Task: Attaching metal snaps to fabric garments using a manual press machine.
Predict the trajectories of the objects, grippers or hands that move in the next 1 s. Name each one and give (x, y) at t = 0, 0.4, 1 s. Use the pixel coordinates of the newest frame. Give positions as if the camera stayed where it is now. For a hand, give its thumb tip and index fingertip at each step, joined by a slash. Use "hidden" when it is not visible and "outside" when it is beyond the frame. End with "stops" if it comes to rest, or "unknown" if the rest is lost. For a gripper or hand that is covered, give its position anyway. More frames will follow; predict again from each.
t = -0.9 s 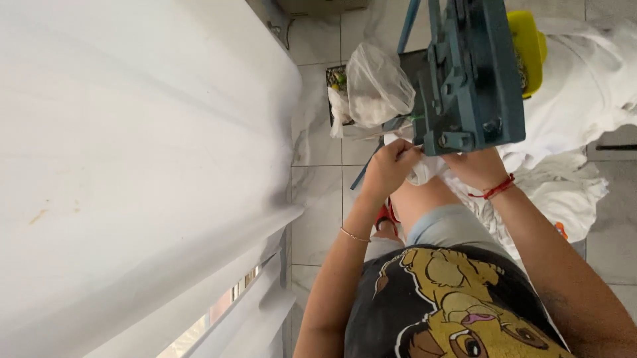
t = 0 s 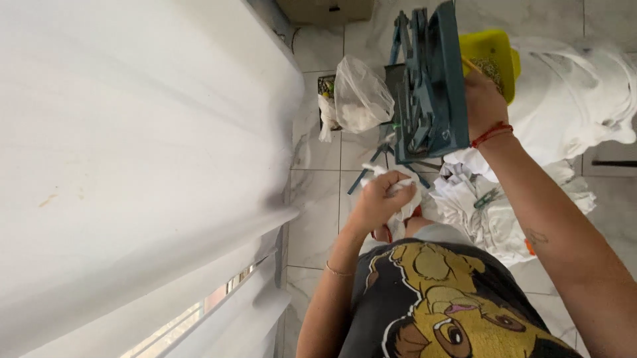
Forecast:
left hand: (411, 189)/(409, 188) (409, 203)/(405, 204) (417, 207)/(414, 206)
right hand: (444, 91)/(453, 97) (436, 112)/(445, 116) (444, 119)/(450, 123)

